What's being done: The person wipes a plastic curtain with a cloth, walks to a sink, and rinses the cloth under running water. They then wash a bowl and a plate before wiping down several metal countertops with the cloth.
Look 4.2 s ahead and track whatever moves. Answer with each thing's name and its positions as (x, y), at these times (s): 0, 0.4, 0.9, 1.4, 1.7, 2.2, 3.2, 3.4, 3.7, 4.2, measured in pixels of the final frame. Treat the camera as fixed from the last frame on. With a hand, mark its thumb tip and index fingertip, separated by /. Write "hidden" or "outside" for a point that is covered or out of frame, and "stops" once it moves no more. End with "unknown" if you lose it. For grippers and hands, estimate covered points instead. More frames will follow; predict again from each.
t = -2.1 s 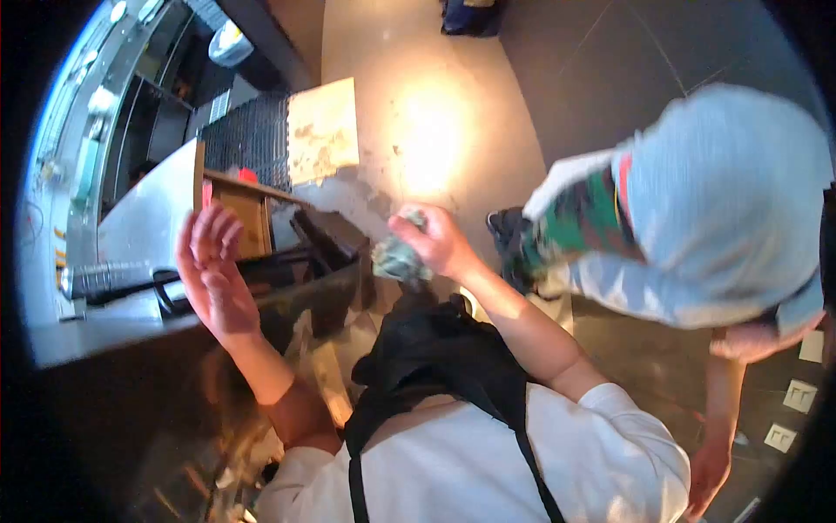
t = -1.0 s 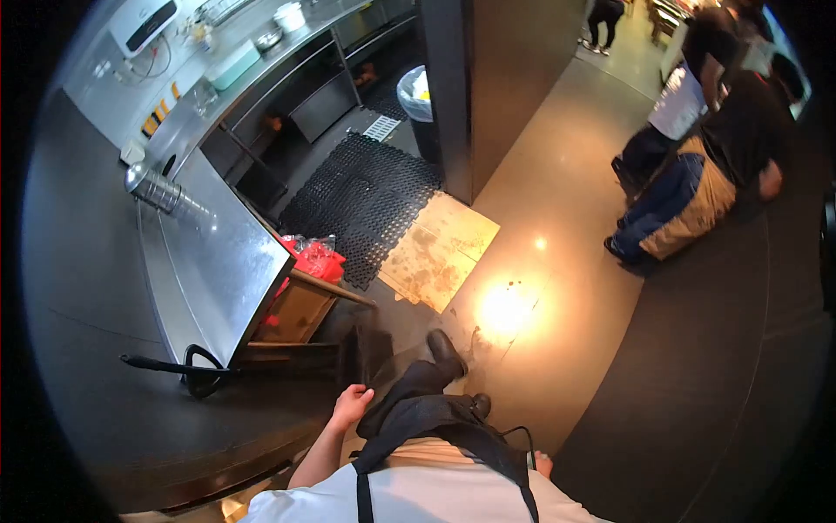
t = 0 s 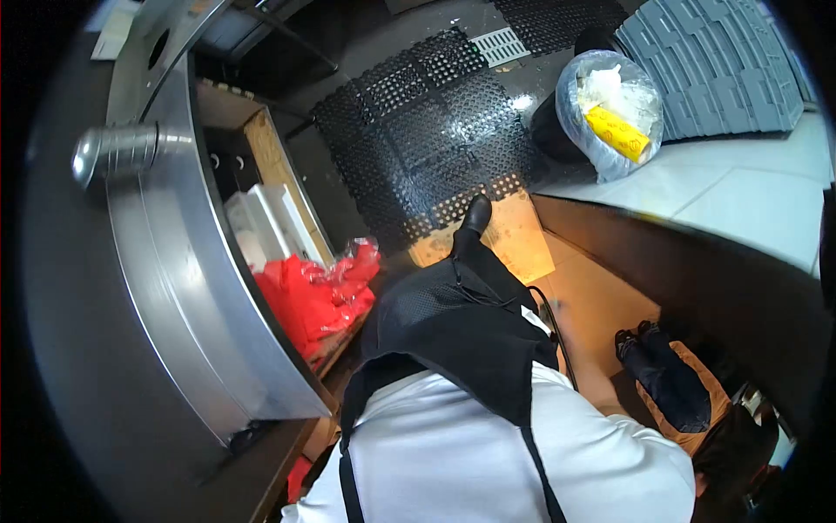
green cloth: (543, 291) (558, 117) outside outside outside hidden hidden hidden hidden hidden
left hand: (378, 371)/(374, 364) (379, 246)/(388, 244) outside outside outside outside outside outside outside outside
right hand: (543, 296)/(542, 303) (571, 121)/(572, 124) (594, 125)/(599, 143) outside unknown

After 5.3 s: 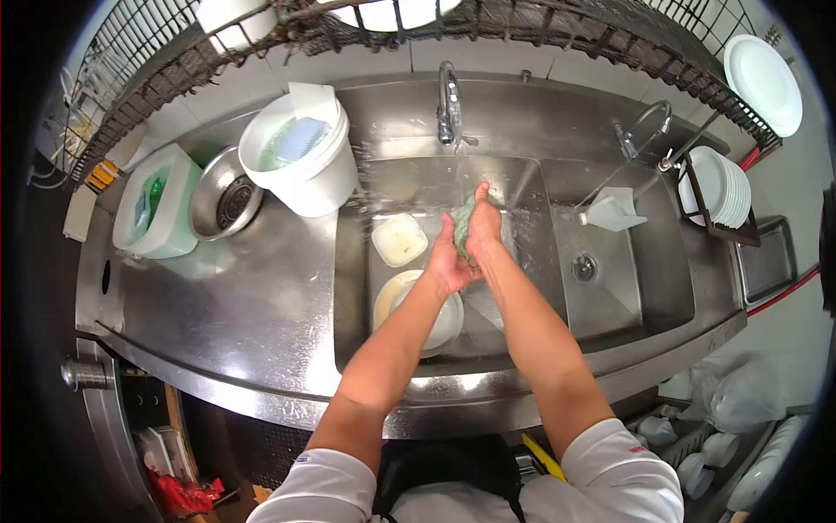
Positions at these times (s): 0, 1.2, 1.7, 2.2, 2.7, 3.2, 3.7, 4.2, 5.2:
green cloth: (464, 225) (378, 250) (332, 284) (399, 246) (425, 258) (394, 247) (367, 266) (364, 284) (410, 261)
blue dish sponge: (299, 137) (299, 137) (295, 147) (373, 180) (382, 184) (417, 175) (287, 109) (312, 133) (387, 174)
left hand: (452, 212)/(470, 219) (397, 257)/(393, 268) (302, 258)/(325, 249) (347, 238)/(382, 214) (410, 242)/(418, 229) (361, 238)/(396, 227) (345, 271)/(362, 247) (339, 281)/(362, 264) (380, 237)/(408, 220)
right hand: (478, 187)/(468, 200) (296, 142)/(305, 115) (282, 169)/(292, 156) (350, 143)/(345, 144) (353, 177)/(363, 175) (397, 141)/(400, 163) (245, 147)/(269, 112) (262, 149)/(276, 143) (330, 173)/(357, 184)

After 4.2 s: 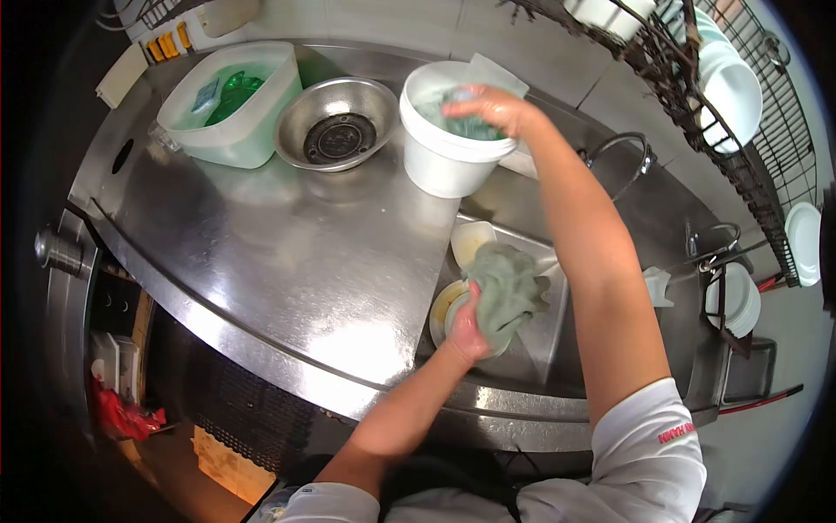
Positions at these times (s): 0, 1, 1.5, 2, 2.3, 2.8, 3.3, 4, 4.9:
green cloth: (504, 290) (543, 282) (534, 300) (543, 313) (565, 340) (569, 340) (584, 311) (567, 340) (564, 339)
blue dish sponge: (468, 112) (541, 192) (462, 115) stops
left hand: (478, 277)/(506, 269) (526, 250)/(557, 245) (546, 280)/(551, 283) (531, 284)/(545, 288) (565, 295)/(571, 311) (590, 317)/(581, 313) (586, 277)/(588, 286) (585, 317)/(572, 320) (565, 295)/(569, 302)
right hand: (453, 107)/(452, 106) (576, 188)/(575, 205) (531, 161)/(503, 157) (570, 315)/(561, 303) (581, 328)/(580, 329) (596, 288)/(593, 277) (603, 312)/(597, 313) (594, 283)/(580, 295) (584, 305)/(582, 315)

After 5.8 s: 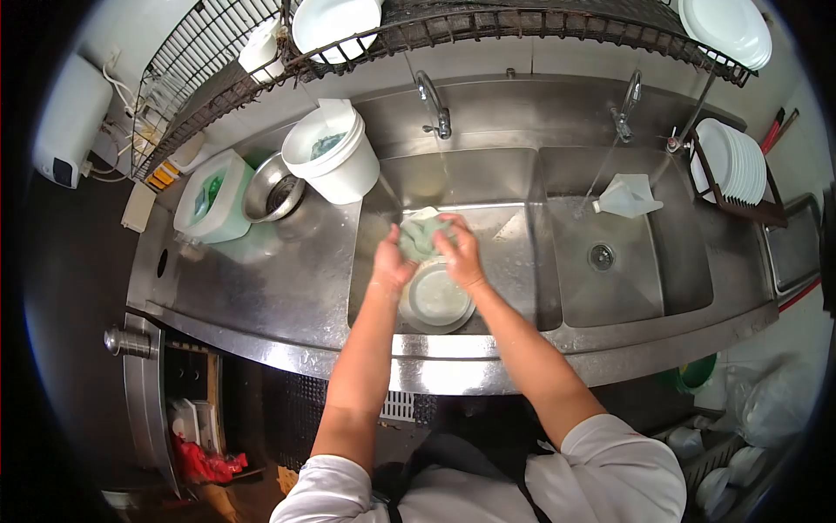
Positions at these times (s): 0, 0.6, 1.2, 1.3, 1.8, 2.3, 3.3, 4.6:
green cloth: (422, 237) (443, 263) (437, 258) (430, 252) (439, 280) (430, 278) (481, 189) (458, 200)
chrome faucet handle: (431, 129) (431, 129) (431, 129) (431, 129) (431, 129) (428, 129) (460, 138) (460, 138)
left hand: (398, 224)/(416, 221) (441, 237)/(451, 241) (410, 254)/(409, 257) (402, 232)/(409, 238) (433, 235)/(447, 238) (417, 244)/(423, 249) (477, 177)/(470, 173) (453, 168)/(461, 175)
right hand: (434, 237)/(434, 231) (445, 235)/(451, 243) (452, 256)/(467, 254) (451, 247)/(469, 249) (424, 229)/(435, 247) (412, 151)/(419, 140) (427, 181)/(427, 174) (462, 160)/(470, 168)

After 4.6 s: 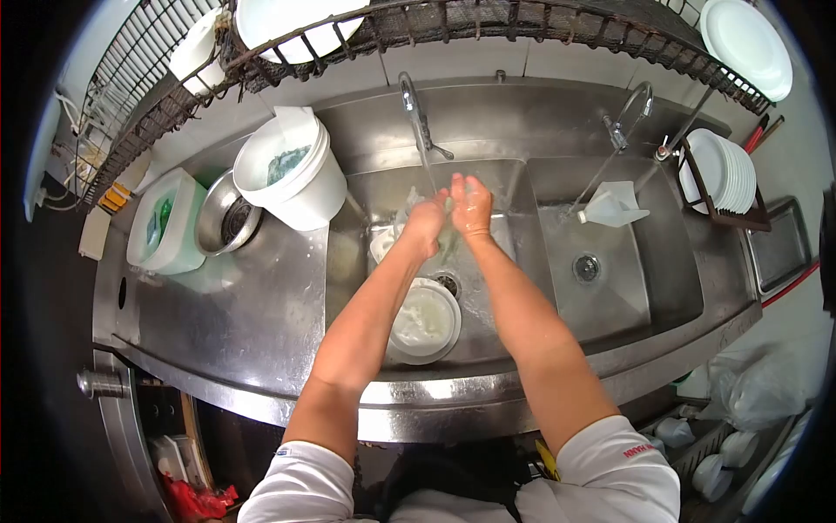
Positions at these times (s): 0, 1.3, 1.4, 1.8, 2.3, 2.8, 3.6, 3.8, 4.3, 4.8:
green cloth: (444, 228) (417, 226) (417, 224) (447, 226) (429, 215) (441, 208) (420, 263) (416, 259) (420, 266) (450, 293)
chrome faucet handle: (443, 152) (443, 152) (443, 152) (443, 152) (443, 152) (443, 152) (429, 148) (410, 143) stops
left hand: (439, 190)/(446, 197) (415, 201)/(436, 201) (413, 200)/(432, 204) (435, 191)/(444, 196) (412, 184)/(412, 185) (421, 200)/(444, 193) (426, 239)/(426, 244) (406, 233)/(410, 242) (397, 242)/(402, 252) (474, 308)/(467, 310)
right hand: (449, 180)/(458, 189) (392, 224)/(410, 226) (396, 216)/(413, 219) (460, 186)/(465, 194) (427, 229)/(430, 213) (438, 189)/(432, 173) (434, 129)/(431, 128) (392, 182)/(389, 172) (424, 236)/(395, 234) (420, 254)/(420, 262)

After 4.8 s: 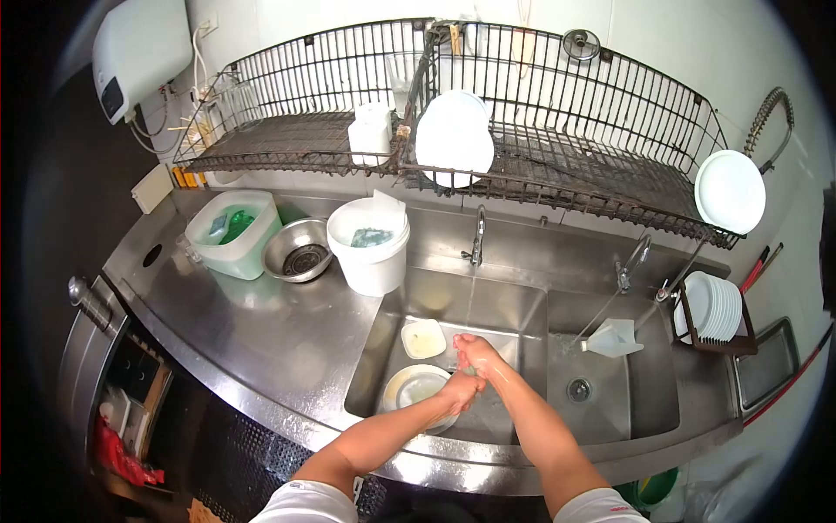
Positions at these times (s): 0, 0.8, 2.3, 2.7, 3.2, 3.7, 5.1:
green cloth: (469, 369) (469, 378) (412, 376) (329, 345) (333, 466) (376, 456) (566, 483)
plastic bottle with yellow cap: hidden hidden hidden (145, 370) (145, 370) (145, 370) (190, 291)
left hand: (484, 383)/(479, 384) (481, 383)/(480, 388) (396, 385)/(390, 373) (307, 362)/(308, 349) (334, 472)/(333, 462) (385, 475)/(369, 451) (199, 289)/(196, 287)
right hand: (454, 335)/(452, 342) (484, 338)/(452, 355) (461, 349)/(446, 357) (721, 374)/(682, 319) (492, 432)/(491, 417) (374, 466)/(374, 426) (596, 479)/(599, 469)

